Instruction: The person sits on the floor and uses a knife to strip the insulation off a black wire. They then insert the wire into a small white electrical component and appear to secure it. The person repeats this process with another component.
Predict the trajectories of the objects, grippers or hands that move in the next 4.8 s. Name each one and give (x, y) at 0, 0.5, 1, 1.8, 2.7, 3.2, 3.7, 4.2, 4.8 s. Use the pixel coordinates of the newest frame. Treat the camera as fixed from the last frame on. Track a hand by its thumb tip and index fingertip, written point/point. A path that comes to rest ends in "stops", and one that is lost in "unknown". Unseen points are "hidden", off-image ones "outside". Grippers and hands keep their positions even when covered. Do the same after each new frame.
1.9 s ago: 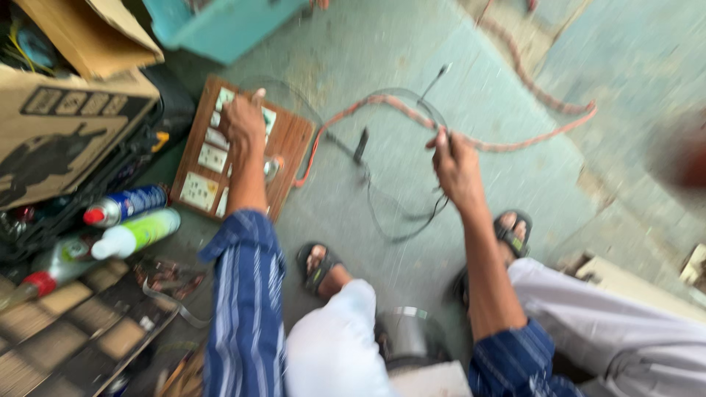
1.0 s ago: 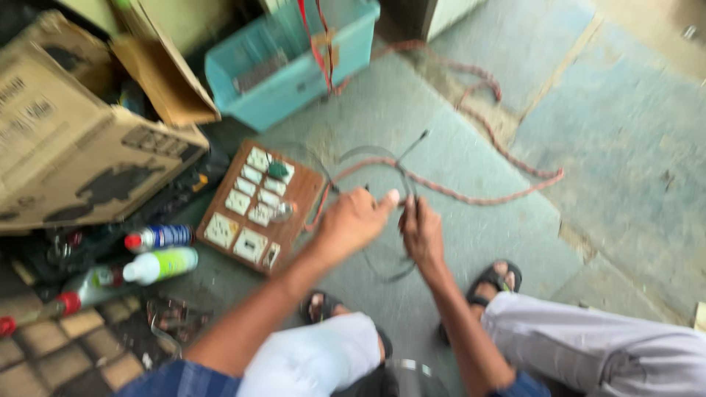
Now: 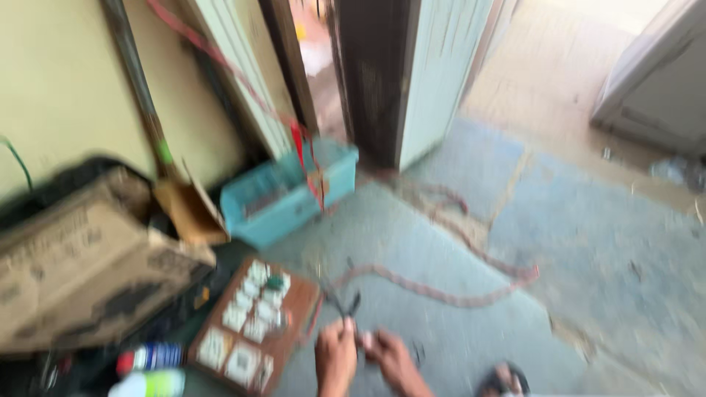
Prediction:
black two-lead test wire: (347, 313) (409, 344) (401, 339) (397, 339) (405, 339) (407, 333) (406, 337) stops
large LG cardboard parts box: (99, 259) (99, 259) (99, 259) (99, 259) (138, 258) (151, 258) (147, 269) (165, 289) (148, 298)
white paper sheet: hidden hidden hidden hidden hidden (145, 275) (145, 275) (145, 275) (98, 332)
left hand: (348, 316)/(353, 331) (335, 332)/(339, 321) (333, 336)/(340, 329) (338, 334)/(343, 327) unknown
right hand: (365, 334)/(367, 340) (419, 287)/(417, 284) (404, 310)/(403, 308) (412, 300)/(409, 306) (435, 292)/(429, 299) (440, 289)/(436, 296) (445, 288)/(442, 293) stops

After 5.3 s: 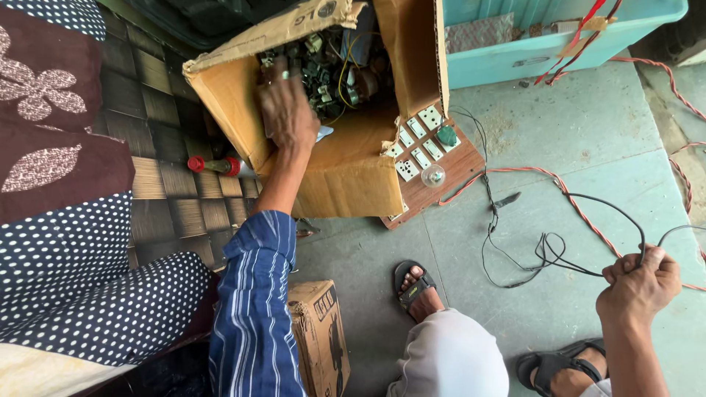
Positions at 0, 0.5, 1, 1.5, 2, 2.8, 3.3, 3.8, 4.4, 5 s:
black two-lead test wire: (549, 259) (548, 262) (548, 260) (547, 259) (550, 255) (551, 259) (555, 254) (573, 255) (598, 249) (625, 268)
small white electrical component: hidden hidden hidden hidden hidden hidden hidden (306, 58) (428, 191) (505, 276)
left hand: (303, 112)/(290, 69) (320, 108)/(294, 91) (281, 62)/(244, 45) (300, 78)/(267, 56) (292, 100)/(287, 86) (323, 93)/(310, 77) (318, 95)/(310, 76) (297, 56)/(282, 53) (462, 266)/(464, 262) (455, 257)/(459, 237)
right hand: (660, 249)/(643, 253) (659, 250)/(642, 254) (661, 253)/(646, 255) (656, 250)/(643, 253) (661, 247)/(646, 251) (669, 254)/(652, 255) (677, 249)/(660, 253) (699, 248)/(682, 253) outside outside

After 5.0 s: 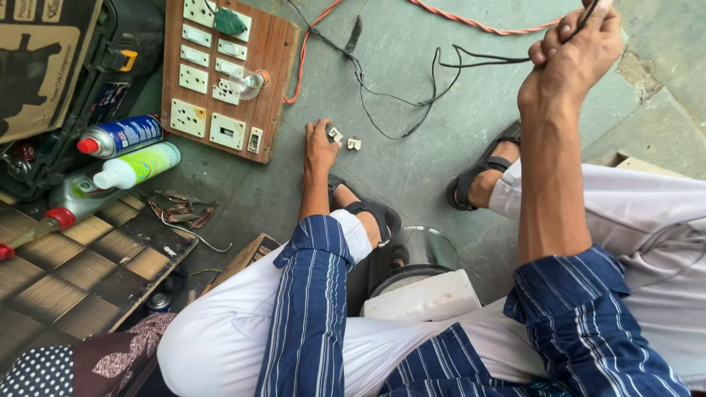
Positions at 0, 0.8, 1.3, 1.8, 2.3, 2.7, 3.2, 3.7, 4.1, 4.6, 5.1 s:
black two-lead test wire: (450, 64) (450, 73) (381, 120) (375, 115) (371, 119) (377, 121) (415, 139) (403, 148) (407, 147) (404, 150) (403, 152)
left hand: (338, 143)/(329, 122) (300, 112)/(302, 112) (352, 106)/(361, 94) (319, 130)/(317, 112) (323, 133)/(327, 113) (327, 133)/(331, 114) (354, 163)/(351, 151) (362, 172)/(360, 158) (367, 169)/(363, 156) stops
right hand: outside/(583, 13) outside/(529, 2) (393, 97)/(394, 96) (394, 99)/(384, 89) (388, 111)/(380, 108) (396, 109)/(390, 107) (433, 85)/(436, 79) (418, 104)/(420, 105) (417, 104)/(420, 103) (406, 114)/(413, 110) (401, 120)/(406, 117)

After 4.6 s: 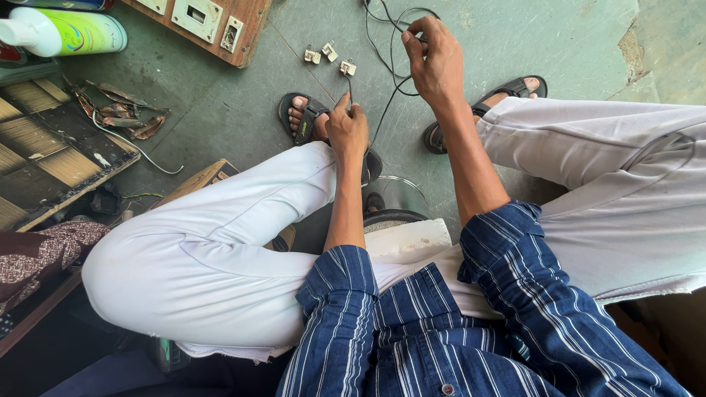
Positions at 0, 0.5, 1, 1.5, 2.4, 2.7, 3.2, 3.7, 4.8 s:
black two-lead test wire: (396, 84) (395, 87) (385, 106) (383, 108) stops
right hand: (406, 33)/(413, 31) (398, 43)/(404, 42) (385, 61)/(388, 63) (383, 60)/(387, 61) (376, 62)/(380, 62) stops

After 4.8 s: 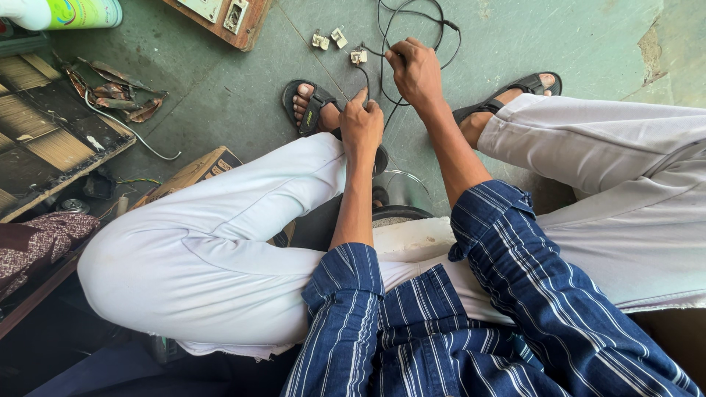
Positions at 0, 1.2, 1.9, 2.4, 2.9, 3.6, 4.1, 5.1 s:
right hand: (388, 52)/(392, 54) (400, 37)/(406, 48) (395, 44)/(401, 50) (386, 53)/(393, 57) stops

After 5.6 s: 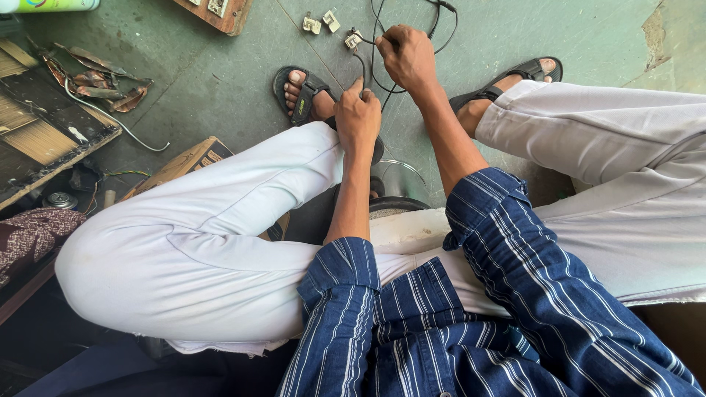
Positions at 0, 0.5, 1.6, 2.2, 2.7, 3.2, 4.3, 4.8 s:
left hand: (366, 92)/(363, 78) (366, 90)/(362, 76) (333, 71)/(327, 56) (337, 71)/(332, 56) (340, 71)/(334, 57) (339, 71)/(334, 57) (340, 74)/(335, 59) (328, 75)/(320, 60)
right hand: (379, 39)/(385, 43) (379, 40)/(385, 44) (377, 30)/(383, 34) (363, 27)/(370, 31) (361, 25)/(367, 28) (360, 27)/(367, 29) (354, 30)/(361, 31) (354, 26)/(360, 29)

